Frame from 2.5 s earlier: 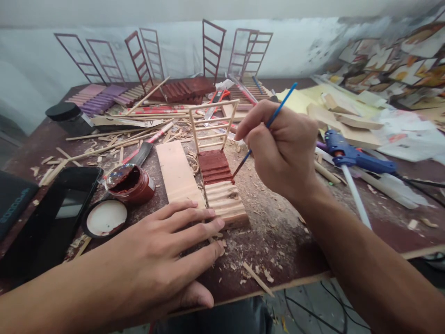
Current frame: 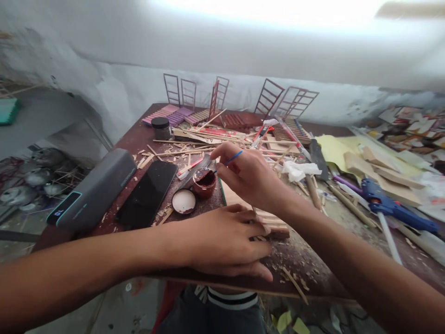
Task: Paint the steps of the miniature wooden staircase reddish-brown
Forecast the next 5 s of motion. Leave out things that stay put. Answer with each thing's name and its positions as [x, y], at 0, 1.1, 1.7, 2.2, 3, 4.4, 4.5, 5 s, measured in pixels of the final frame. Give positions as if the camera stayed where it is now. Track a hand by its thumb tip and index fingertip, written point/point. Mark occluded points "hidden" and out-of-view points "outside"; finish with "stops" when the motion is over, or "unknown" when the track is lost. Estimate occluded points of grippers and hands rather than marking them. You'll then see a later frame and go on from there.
thin blue paintbrush: [224, 165] [324, 170] [312, 174] [311, 174] [308, 176] [312, 174] stops
right hand: [220, 166]/[213, 162] [310, 162]/[303, 166] [295, 171]/[287, 177] [291, 166]/[286, 177] [288, 171]/[281, 181] [295, 171]/[285, 180] stops

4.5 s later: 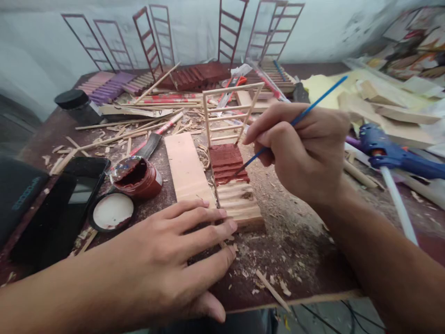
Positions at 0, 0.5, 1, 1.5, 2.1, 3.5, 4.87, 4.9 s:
thin blue paintbrush: [286, 129] [290, 126] [303, 117] [318, 111] [303, 119] [289, 129] [284, 134] [283, 135]
right hand: [261, 128]/[246, 148] [266, 130]/[249, 146] [270, 120]/[256, 143] [285, 116]/[267, 138] [269, 125]/[255, 142] [258, 131]/[246, 151] [255, 132]/[240, 153] [254, 132]/[240, 153]

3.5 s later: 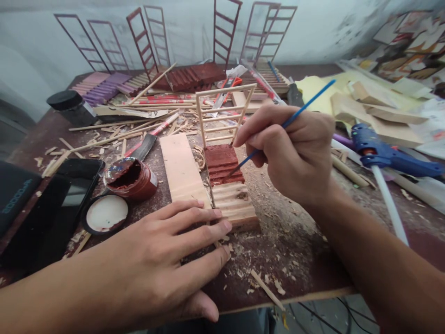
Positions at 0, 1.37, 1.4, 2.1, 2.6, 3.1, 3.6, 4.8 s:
thin blue paintbrush: [280, 129] [275, 134] [274, 135] [278, 139] [287, 131] [318, 109] [285, 125] [297, 119]
left hand: [226, 318]/[232, 250] [223, 323]/[232, 253] [223, 322]/[232, 253] [227, 321]/[233, 253] [223, 322]/[232, 253] [223, 320]/[233, 254] [229, 322]/[232, 256] [221, 319]/[237, 261]
right hand: [250, 132]/[238, 151] [247, 132]/[233, 154] [247, 132]/[232, 154] [248, 139]/[233, 159] [256, 134]/[242, 157] [284, 108]/[268, 139] [262, 122]/[246, 145] [286, 105]/[270, 132]

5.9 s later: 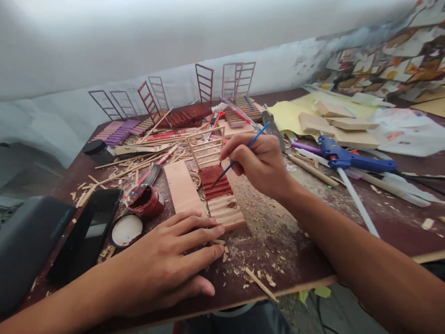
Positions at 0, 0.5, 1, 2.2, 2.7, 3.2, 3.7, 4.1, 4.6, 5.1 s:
thin blue paintbrush: [241, 154] [235, 156] [250, 145] [242, 150] [228, 161] [232, 160] [230, 163] [231, 164] [232, 165] [240, 159]
right hand: [232, 149]/[221, 163] [228, 155]/[218, 169] [241, 138]/[231, 157] [234, 145]/[226, 161] [220, 160]/[209, 170] [222, 160]/[211, 170] [223, 161]/[213, 173] [224, 161]/[213, 175] [223, 164]/[214, 178] [231, 157]/[222, 173]

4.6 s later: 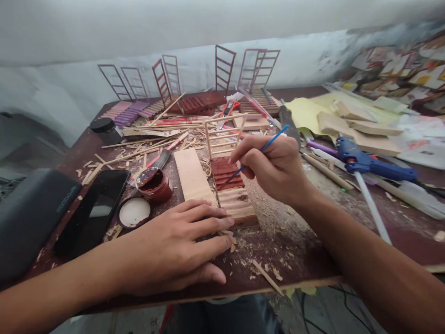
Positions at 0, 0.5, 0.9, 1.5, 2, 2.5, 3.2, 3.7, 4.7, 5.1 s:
thin blue paintbrush: [254, 156] [264, 150] [270, 145] [279, 139] [271, 145] [266, 151] [271, 150] [269, 149] [274, 143] [203, 143]
right hand: [244, 154]/[233, 168] [254, 148]/[243, 163] [256, 140]/[249, 159] [264, 137]/[252, 154] [260, 141]/[252, 161] [254, 148]/[244, 167] [261, 146]/[257, 167] [259, 145]/[256, 166] [250, 144]/[241, 149] [191, 148]/[190, 147]

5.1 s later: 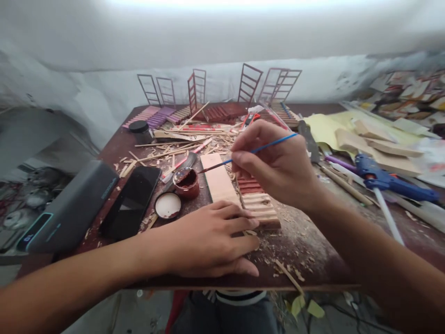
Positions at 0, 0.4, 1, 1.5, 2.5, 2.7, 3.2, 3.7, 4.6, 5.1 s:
thin blue paintbrush: [248, 153] [198, 163] [296, 142] [291, 161] [288, 163] [296, 160] [294, 162] [296, 162] [304, 160] [305, 159]
right hand: [236, 156]/[238, 155] [200, 165]/[195, 166] [287, 139]/[291, 142] [280, 160]/[278, 165] [272, 162]/[269, 171] [277, 160]/[276, 168] [275, 163]/[270, 173] [278, 163]/[273, 173] [282, 161]/[279, 173] [285, 164]/[287, 167]

